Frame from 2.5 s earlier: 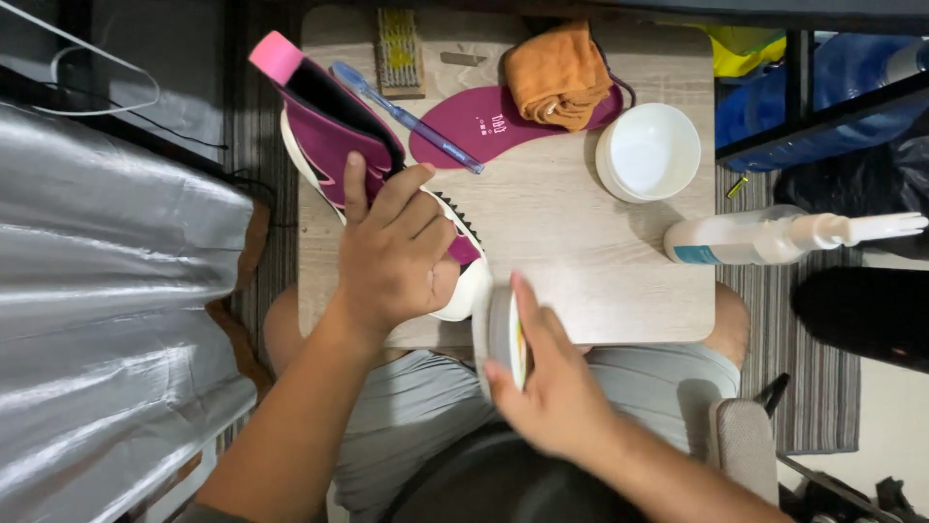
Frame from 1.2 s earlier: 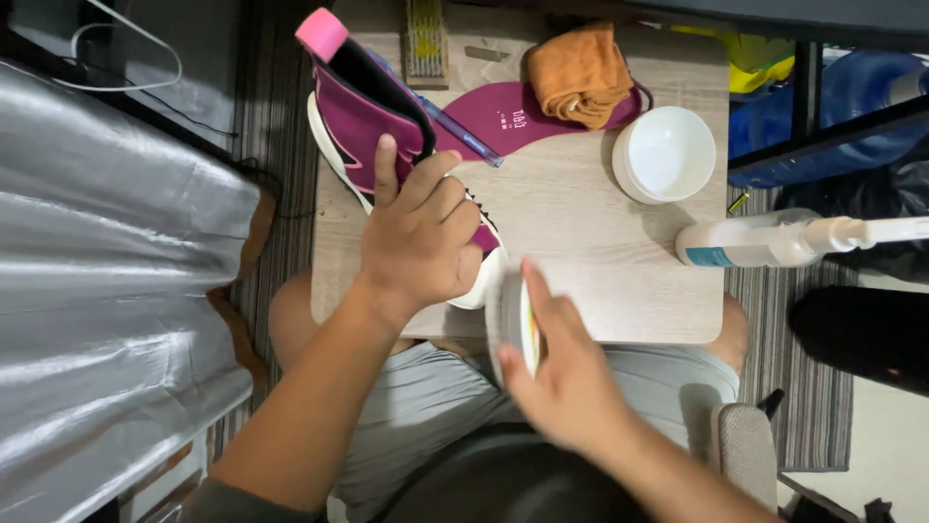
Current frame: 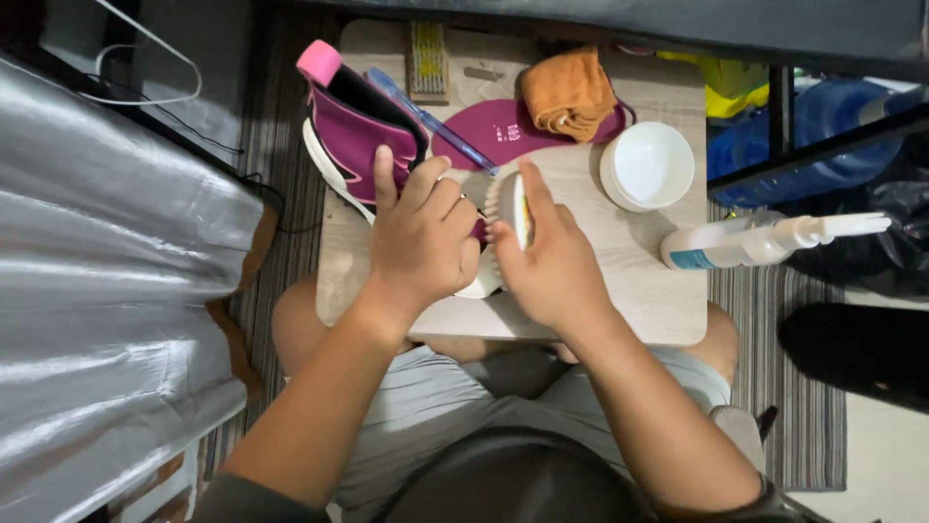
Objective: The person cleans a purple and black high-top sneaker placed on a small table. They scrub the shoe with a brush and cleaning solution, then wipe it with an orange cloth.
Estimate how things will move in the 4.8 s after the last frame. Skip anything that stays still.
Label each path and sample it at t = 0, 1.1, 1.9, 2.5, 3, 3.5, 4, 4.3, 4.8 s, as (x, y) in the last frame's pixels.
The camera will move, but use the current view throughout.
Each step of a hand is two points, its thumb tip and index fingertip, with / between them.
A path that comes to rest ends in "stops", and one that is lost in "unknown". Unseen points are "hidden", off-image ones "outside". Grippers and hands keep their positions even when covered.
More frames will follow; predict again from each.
purple high-top sneaker: (399, 174) (386, 247) (404, 262) (406, 259) (408, 259) (404, 258) (406, 257) (402, 251) (401, 247)
white oval scrub brush: (509, 212) (548, 276) (536, 290) (516, 200) (524, 213) (539, 276) (514, 193) (574, 259) (558, 203)
left hand: (459, 224)/(462, 219) (472, 285)/(459, 216) (489, 253)/(464, 210) (494, 302)/(472, 214) (494, 297)/(474, 211) (492, 286)/(470, 213) (493, 297)/(472, 210) (489, 309)/(478, 209) (484, 311)/(482, 207)
right hand: (495, 227)/(526, 164) (523, 304)/(563, 215) (510, 329)/(532, 244) (500, 224)/(520, 148) (507, 232)/(529, 166) (516, 310)/(537, 233) (502, 181)/(500, 135) (572, 279)/(560, 208) (561, 231)/(537, 173)

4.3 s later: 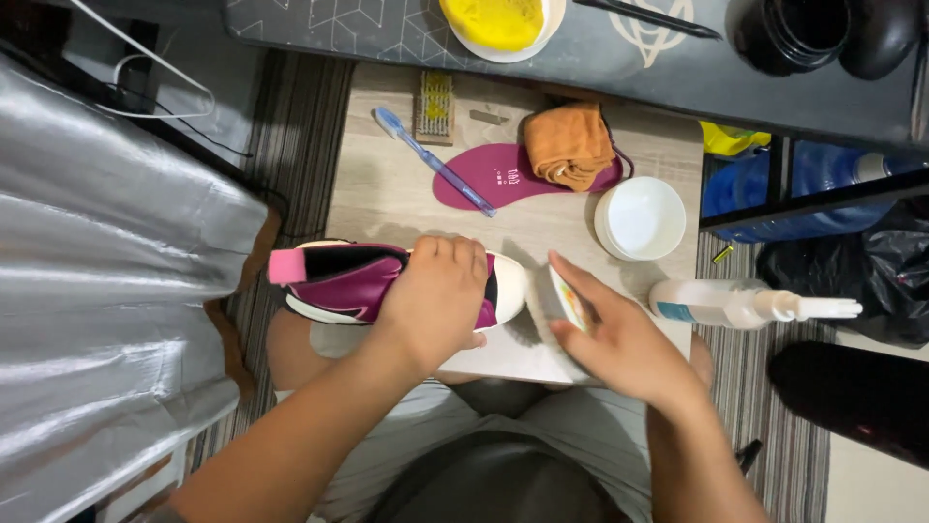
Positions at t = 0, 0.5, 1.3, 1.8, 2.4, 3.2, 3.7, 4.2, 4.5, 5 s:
white oval scrub brush: (560, 312) (550, 253) (529, 269) (519, 256) (518, 249) (525, 334) (527, 242) (514, 238) (518, 258) (511, 215)
left hand: (478, 345)/(474, 249) (473, 347)/(478, 248) (471, 348)/(479, 249) (472, 345)/(477, 250) (475, 341)/(477, 245) (478, 337)/(474, 242) (481, 337)/(475, 241) (480, 333)/(471, 258) (482, 313)/(476, 250) (473, 336)/(476, 251)
right hand: (557, 332)/(551, 260) (551, 280)/(532, 223) (524, 277)/(505, 224) (511, 280)/(516, 219) (502, 237)/(505, 200) (505, 356)/(543, 296) (512, 251)/(531, 193) (494, 248)/(520, 188) (499, 275)/(525, 213) (487, 219)/(507, 170)

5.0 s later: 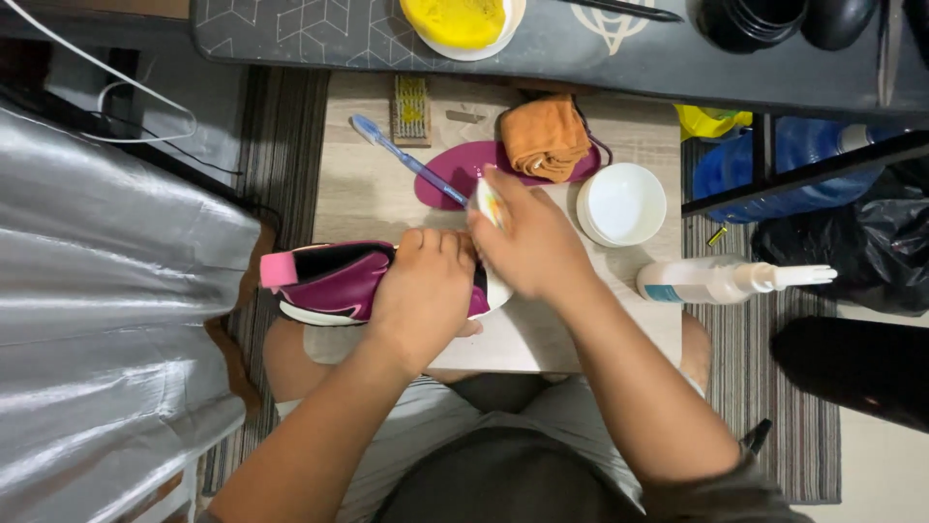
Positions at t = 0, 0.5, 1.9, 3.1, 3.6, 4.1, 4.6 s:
purple high-top sneaker: (389, 283) (390, 282) (394, 264) (396, 264) (392, 264) (392, 266) (390, 275)
white oval scrub brush: (491, 211) (513, 323) (513, 277) (522, 282) (550, 321) (498, 250) (504, 311)
left hand: (464, 333)/(460, 249) (466, 326)/(461, 234) (472, 343)/(466, 264) (476, 344)/(467, 270) (479, 342)/(462, 265) (480, 342)/(460, 265) (458, 280)/(461, 253)
right hand: (466, 216)/(483, 167) (495, 346)/(520, 276) (508, 290)/(505, 226) (515, 296)/(507, 240) (550, 334)/(536, 279) (491, 268)/(494, 204) (479, 343)/(513, 265)

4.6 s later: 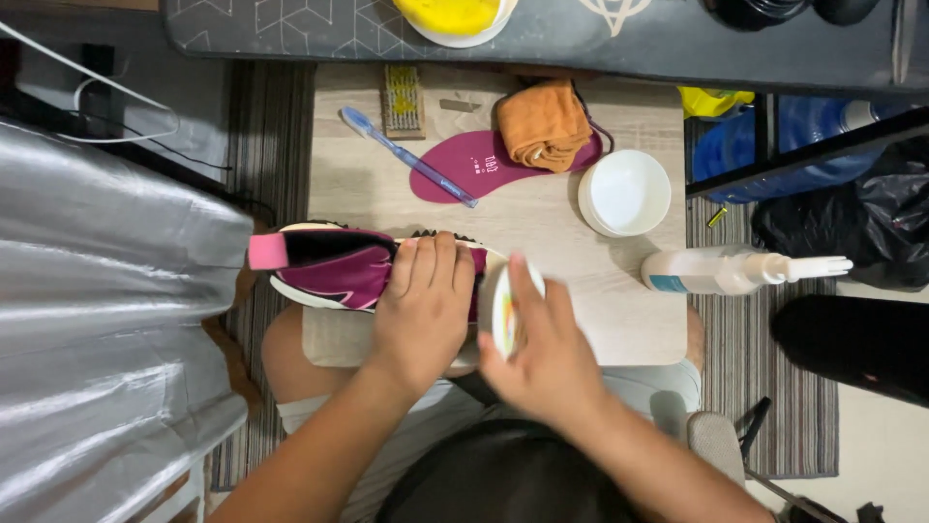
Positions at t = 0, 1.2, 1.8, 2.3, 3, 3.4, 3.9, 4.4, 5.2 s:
white oval scrub brush: (508, 307) (491, 228) (495, 233) (513, 293) (540, 316) (513, 306) (482, 341) (488, 321) (478, 342)
left hand: (459, 277)/(461, 247) (483, 323)/(456, 247) (484, 315)/(457, 250) (468, 271)/(457, 248) (455, 344)/(449, 265) (452, 348)/(461, 270) (466, 317)/(450, 276) (470, 306)/(449, 279) (462, 294)/(449, 279)
right hand: (483, 340)/(516, 259) (473, 255)/(493, 177) (478, 253)/(498, 178) (494, 325)/(524, 243) (548, 359)/(541, 277) (517, 341)/(473, 290) (448, 400)/(437, 349) (453, 374)/(454, 305) (447, 411)/(439, 348)

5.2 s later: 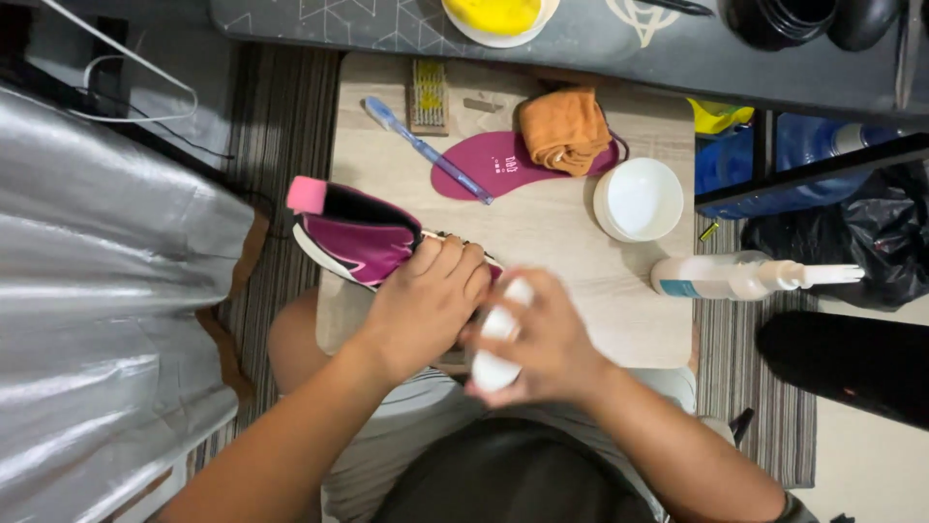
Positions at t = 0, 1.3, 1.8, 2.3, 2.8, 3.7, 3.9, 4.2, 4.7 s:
white oval scrub brush: (501, 334) (503, 331) (511, 313) (577, 264) (555, 301) (495, 245) (510, 266) (553, 326) (540, 262)
left hand: (485, 287)/(472, 272) (490, 301)/(477, 273) (493, 295)/(480, 269) (498, 342)/(481, 270) (482, 305)/(483, 267) (469, 301)/(475, 295) (468, 297)/(474, 294) (478, 291)/(481, 284) (502, 273)/(498, 245)
right hand: (469, 401)/(462, 339) (467, 384)/(468, 328) (475, 358)/(488, 281) (570, 254)/(574, 224) (559, 307)/(549, 251) (486, 269)/(481, 202) (503, 285)/(498, 217) (538, 346)/(557, 266) (520, 294)/(549, 207)

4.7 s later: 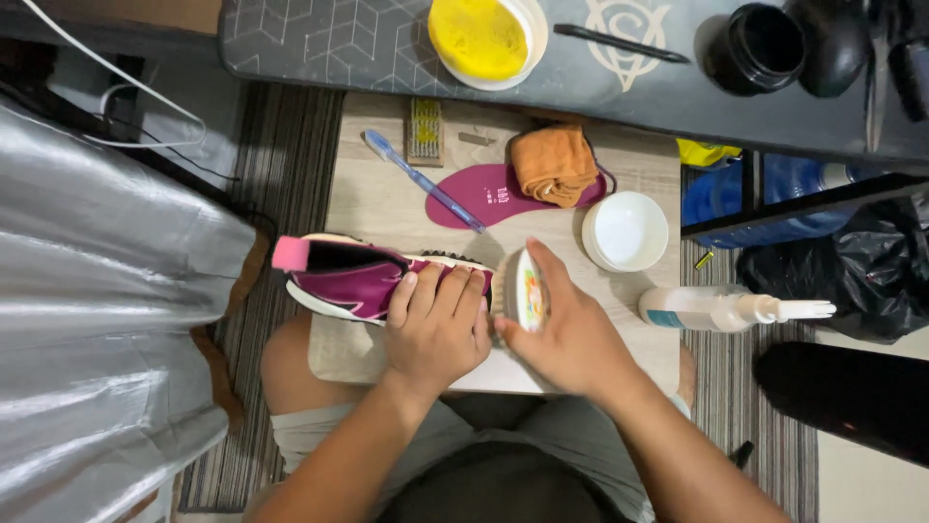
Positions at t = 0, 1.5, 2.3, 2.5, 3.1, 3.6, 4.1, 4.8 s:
white oval scrub brush: (521, 292) (508, 370) (513, 344) (511, 360) (526, 275) (511, 264) (500, 384) (512, 336)
right hand: (500, 323)/(531, 239) (473, 413)/(527, 313) (484, 382)/(535, 290) (483, 397)/(537, 307) (502, 294)/(535, 231) (487, 273)/(517, 217) (475, 425)/(517, 328) (487, 368)/(535, 283)

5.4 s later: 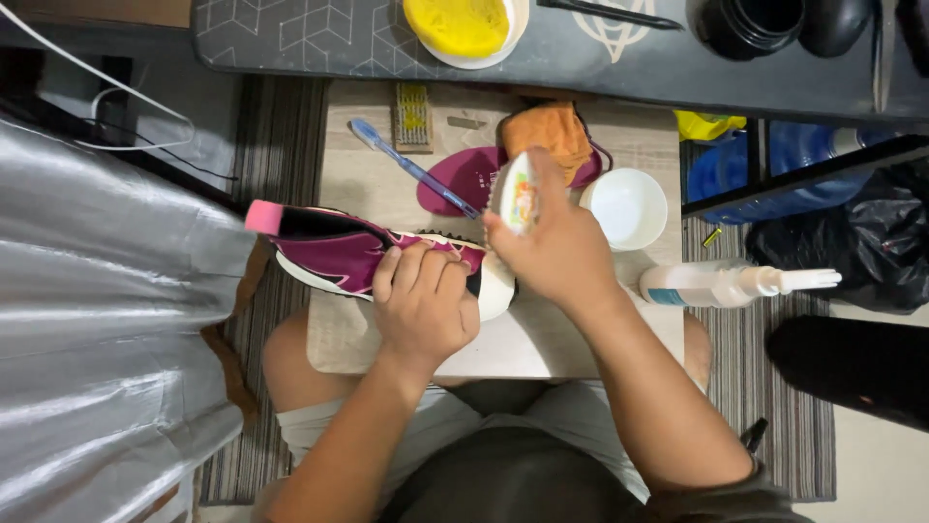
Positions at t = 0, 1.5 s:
white oval scrub brush: (514, 196) (504, 277)
right hand: (484, 221)/(530, 152) (496, 286)/(490, 219)

